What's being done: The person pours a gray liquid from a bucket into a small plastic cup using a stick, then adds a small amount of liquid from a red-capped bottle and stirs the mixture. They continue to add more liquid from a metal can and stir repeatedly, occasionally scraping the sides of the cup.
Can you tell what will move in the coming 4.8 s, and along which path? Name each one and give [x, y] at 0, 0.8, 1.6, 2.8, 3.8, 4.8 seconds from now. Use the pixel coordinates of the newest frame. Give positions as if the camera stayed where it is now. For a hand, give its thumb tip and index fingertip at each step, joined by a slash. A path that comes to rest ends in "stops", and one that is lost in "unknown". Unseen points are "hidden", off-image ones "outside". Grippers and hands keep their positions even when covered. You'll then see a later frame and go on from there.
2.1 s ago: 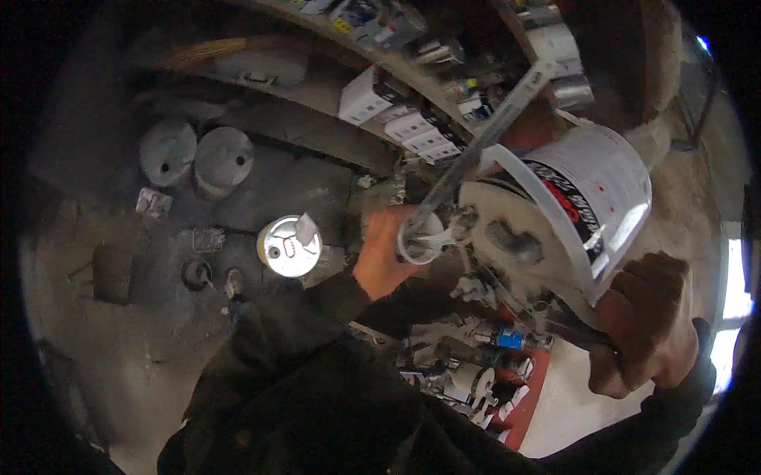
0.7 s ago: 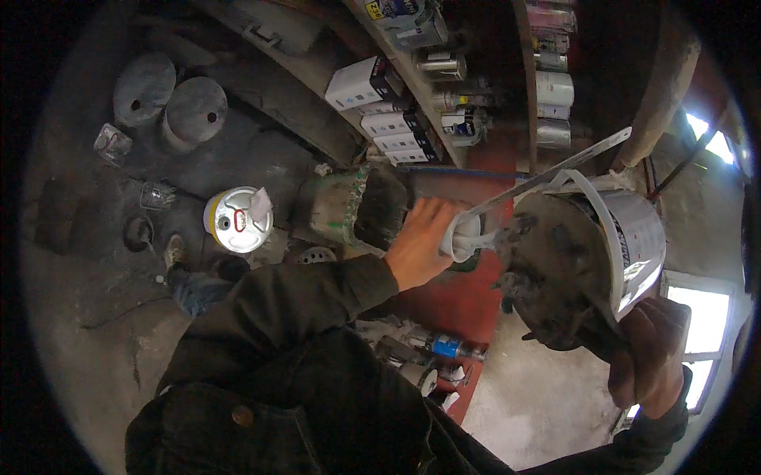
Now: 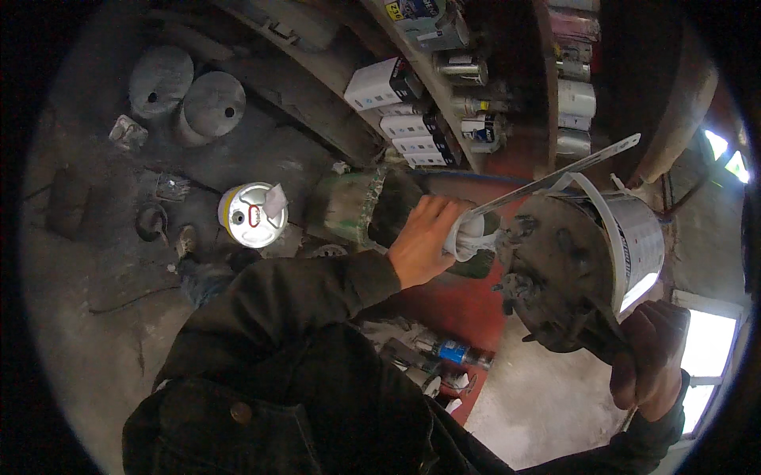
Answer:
small clear plastic mixing cup: [467, 235] [448, 220] [449, 217] [451, 227] stops
long slotted mixing stick: [549, 180] [535, 154] [532, 152] [539, 161] [539, 166] [546, 168]
paint bucket with pouring lid and handle: [579, 267] [563, 242] [566, 239] [570, 258] [570, 267] [574, 275]
left hand: [450, 252]/[468, 206] [430, 239]/[448, 189] [433, 236]/[447, 185] [440, 245]/[453, 192] [438, 249]/[451, 199] [438, 248]/[455, 202]
right hand: [618, 353]/[627, 344] [584, 353]/[623, 313] [584, 352]/[626, 313] [614, 352]/[623, 341] [614, 357]/[625, 347] [599, 370]/[613, 365]

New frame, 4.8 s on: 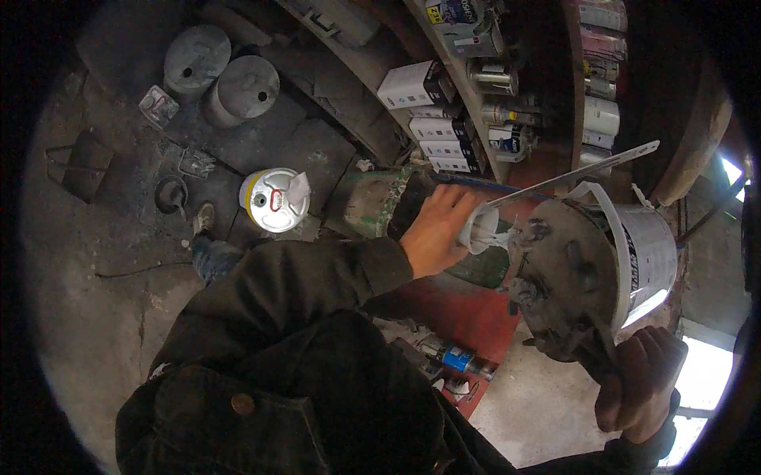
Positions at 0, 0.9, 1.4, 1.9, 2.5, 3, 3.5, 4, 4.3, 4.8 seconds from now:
paint bucket with pouring lid and handle: [592, 274] [589, 267] [587, 266] [586, 264] stops
right hand: [611, 368]/[623, 368] [614, 364]/[623, 356] [614, 353]/[624, 348] [616, 353]/[623, 346] [613, 348]/[625, 343] [615, 342]/[624, 339] [615, 336]/[625, 336] [615, 332]/[626, 332] [617, 336]/[623, 331] [616, 338]/[625, 341]

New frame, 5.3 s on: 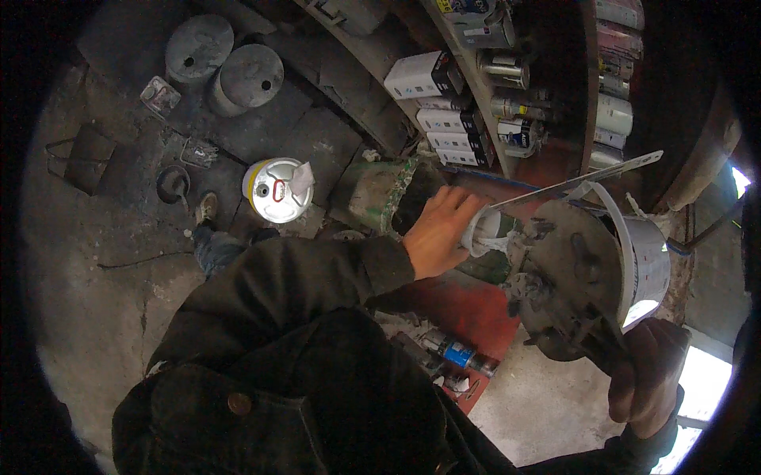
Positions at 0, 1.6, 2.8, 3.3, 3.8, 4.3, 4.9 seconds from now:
small clear plastic mixing cup: [482, 232] [482, 235] [457, 238] [431, 246] [419, 256] [405, 254] [402, 246]
long slotted mixing stick: [575, 182] [577, 186] [548, 197] [510, 182] [492, 193] [481, 185] [479, 181]
paint bucket with pouring lid and handle: [591, 275] [589, 283] [580, 274] [571, 268] [552, 274] [515, 295] [486, 296]
left hand: [462, 249]/[486, 201] [465, 252]/[488, 206] [449, 255]/[470, 213] [425, 269]/[441, 222] [415, 277]/[427, 232] [404, 278]/[410, 228] [401, 271]/[412, 222]
right hand: [620, 358]/[625, 358] [617, 367]/[623, 365] [608, 364]/[614, 363] [585, 353]/[597, 355] [578, 343]/[579, 347] [571, 363]/[558, 349] [566, 342]/[551, 322]

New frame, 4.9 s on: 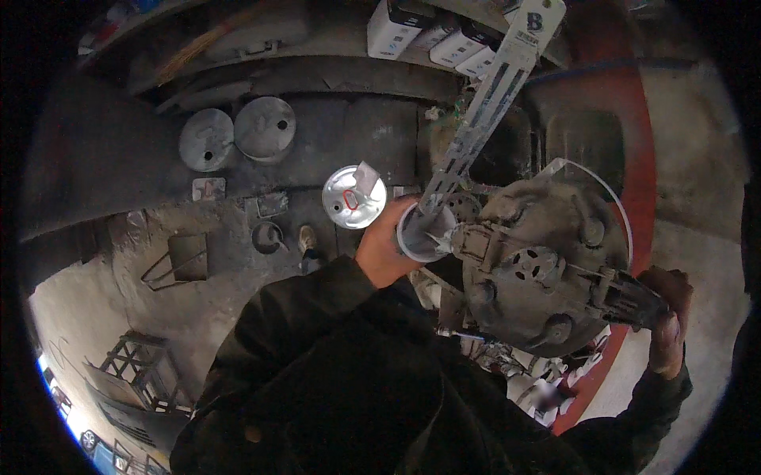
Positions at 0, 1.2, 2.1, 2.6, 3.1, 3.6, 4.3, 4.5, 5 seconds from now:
small clear plastic mixing cup: [426, 233] [444, 223] [452, 221] [453, 221] [444, 217] [413, 173] [364, 172] [362, 205] [457, 183]
long slotted mixing stick: [485, 109] [512, 104] [520, 99] [522, 100] [508, 99] [417, 53] [263, 26] [221, 67] [482, 41]
paint bucket with pouring lid and handle: [545, 264] [585, 260] [583, 255] [583, 260] [574, 252] [588, 203] [584, 53] [564, 36] [646, 63]
left hand: [437, 259]/[427, 201] [449, 251]/[438, 191] [458, 250]/[448, 188] [459, 249]/[448, 189] [447, 245]/[436, 185] [426, 197]/[399, 144] [399, 196]/[328, 151] [402, 212]/[333, 174] [466, 215]/[450, 146]
right hand: [661, 326]/[650, 279] [685, 370]/[694, 290] [618, 427]/[679, 325] [605, 443]/[674, 333] [649, 372]/[676, 289] [642, 185]/[637, 184] [596, 61]/[591, 67] [580, 42]/[580, 53] [570, 122]/[569, 69]

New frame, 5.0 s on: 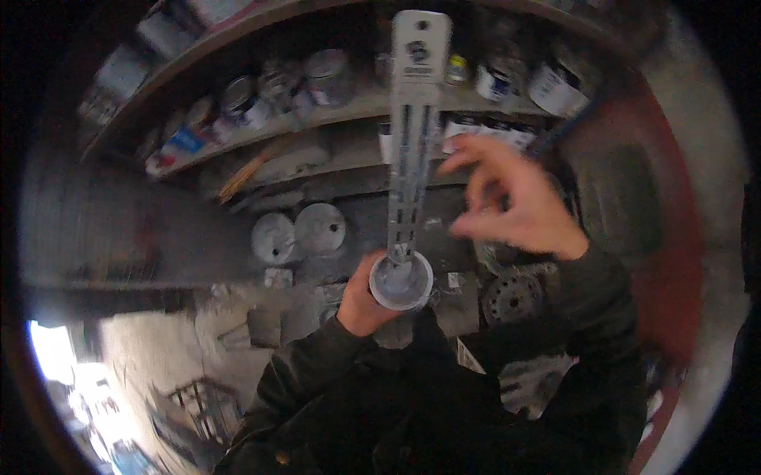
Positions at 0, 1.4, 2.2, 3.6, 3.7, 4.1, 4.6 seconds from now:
small clear plastic mixing cup: [400, 280] outside outside outside stops
long slotted mixing stick: [411, 148] outside outside outside stops
left hand: [413, 306]/[390, 252] outside outside outside stops
right hand: [466, 213]/[461, 154] outside outside outside stops

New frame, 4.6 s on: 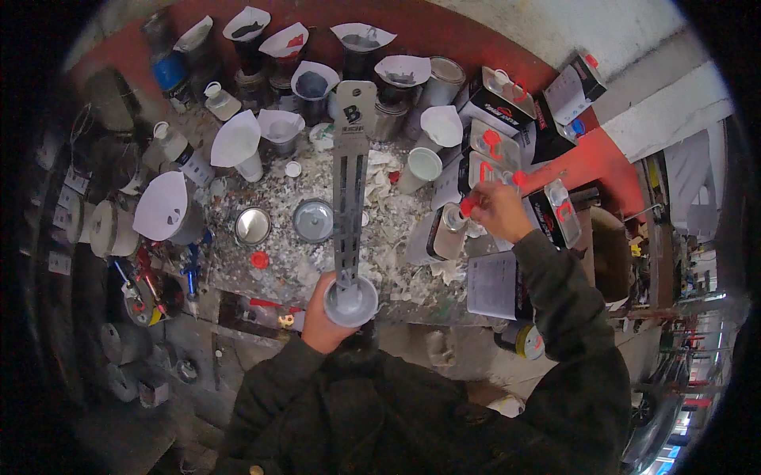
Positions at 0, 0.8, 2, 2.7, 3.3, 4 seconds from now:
small clear plastic mixing cup: [350, 300] [304, 287] [355, 281] [360, 277] stops
long slotted mixing stick: [350, 188] [287, 164] [386, 151] [393, 146] stops
red screw cap: [467, 207] [390, 279] stops
left hand: [365, 317]/[344, 273] [324, 305]/[300, 259] [366, 304]/[348, 249] [366, 302]/[351, 245] stops
right hand: [470, 213]/[477, 199] [412, 264]/[442, 260] [456, 298]/[434, 256] unknown

